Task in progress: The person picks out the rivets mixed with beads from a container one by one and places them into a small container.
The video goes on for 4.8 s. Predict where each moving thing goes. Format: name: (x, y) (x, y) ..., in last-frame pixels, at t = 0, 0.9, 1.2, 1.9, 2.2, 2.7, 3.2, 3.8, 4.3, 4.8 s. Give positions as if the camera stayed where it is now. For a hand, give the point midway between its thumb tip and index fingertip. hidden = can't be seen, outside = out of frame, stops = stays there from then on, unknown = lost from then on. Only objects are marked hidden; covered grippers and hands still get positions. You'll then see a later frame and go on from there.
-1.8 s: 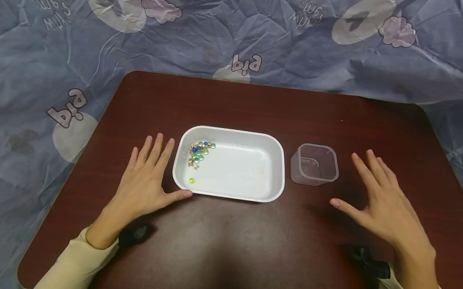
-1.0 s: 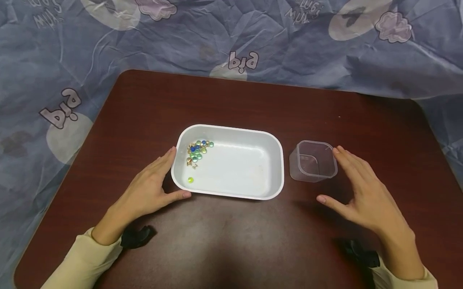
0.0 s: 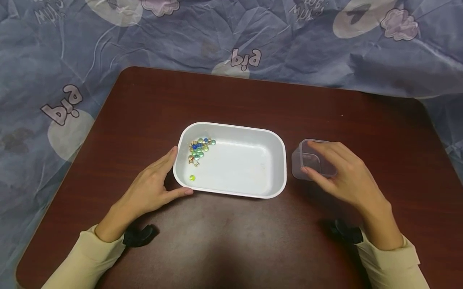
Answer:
right hand: (311, 156) (296, 150) (291, 150) (280, 146) (278, 147) (271, 141) (264, 135) (248, 128) (237, 124) (225, 127)

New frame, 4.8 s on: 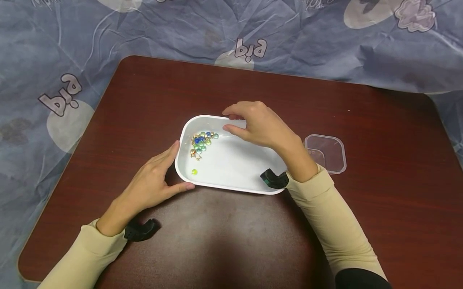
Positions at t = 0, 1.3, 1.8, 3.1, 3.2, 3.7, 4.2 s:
right hand: (229, 122) (205, 137) (205, 149) (204, 159) (204, 159) (202, 163) (206, 159)

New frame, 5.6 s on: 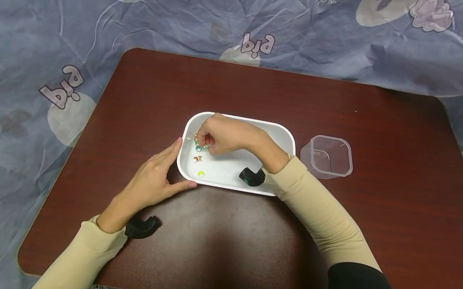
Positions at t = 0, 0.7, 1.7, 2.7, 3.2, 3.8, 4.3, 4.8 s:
small gold metal rivet: hidden (215, 140) (251, 144) (277, 140) (293, 139) (313, 135) (328, 135) (342, 134)
right hand: (213, 147) (224, 140) (256, 144) (283, 143) (300, 142) (322, 139) (335, 139) (348, 138)

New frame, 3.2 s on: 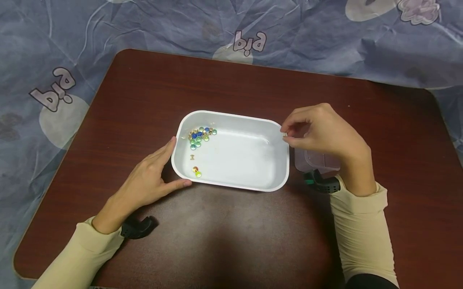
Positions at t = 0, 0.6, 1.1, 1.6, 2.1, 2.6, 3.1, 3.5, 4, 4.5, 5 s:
small gold metal rivet: (285, 134) (305, 130) (319, 129) (333, 128) (328, 137) (311, 162) stops
right hand: (292, 137) (314, 134) (327, 133) (340, 132) (342, 136) (340, 135) (330, 134) (320, 130) (306, 125) (291, 123) (276, 123)

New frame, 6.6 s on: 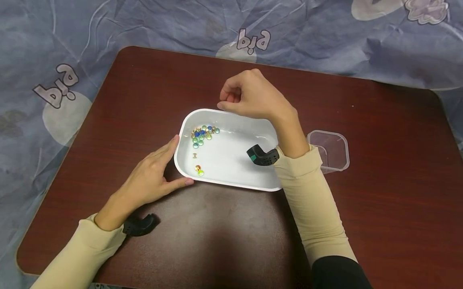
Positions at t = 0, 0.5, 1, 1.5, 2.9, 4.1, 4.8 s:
small gold metal rivet: (195, 156) (195, 156) (195, 156) (195, 156) hidden hidden (202, 133)
right hand: (228, 105) (210, 119) (205, 135) (201, 146) (201, 157) (205, 144) (210, 132)

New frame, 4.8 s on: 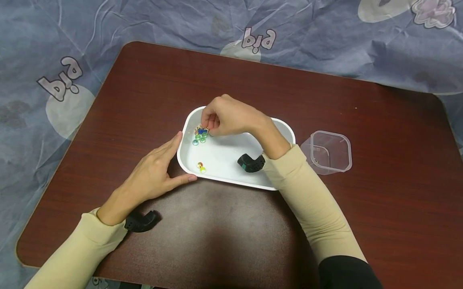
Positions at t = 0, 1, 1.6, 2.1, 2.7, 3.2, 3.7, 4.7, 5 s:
small gold metal rivet: (206, 130) (215, 112) (242, 114) (260, 114) (280, 113) (305, 114) (338, 113) (363, 124) (365, 125)
right hand: (214, 130) (224, 115) (251, 116) (268, 117) (290, 117) (313, 117) (344, 116) (370, 129) (372, 131)

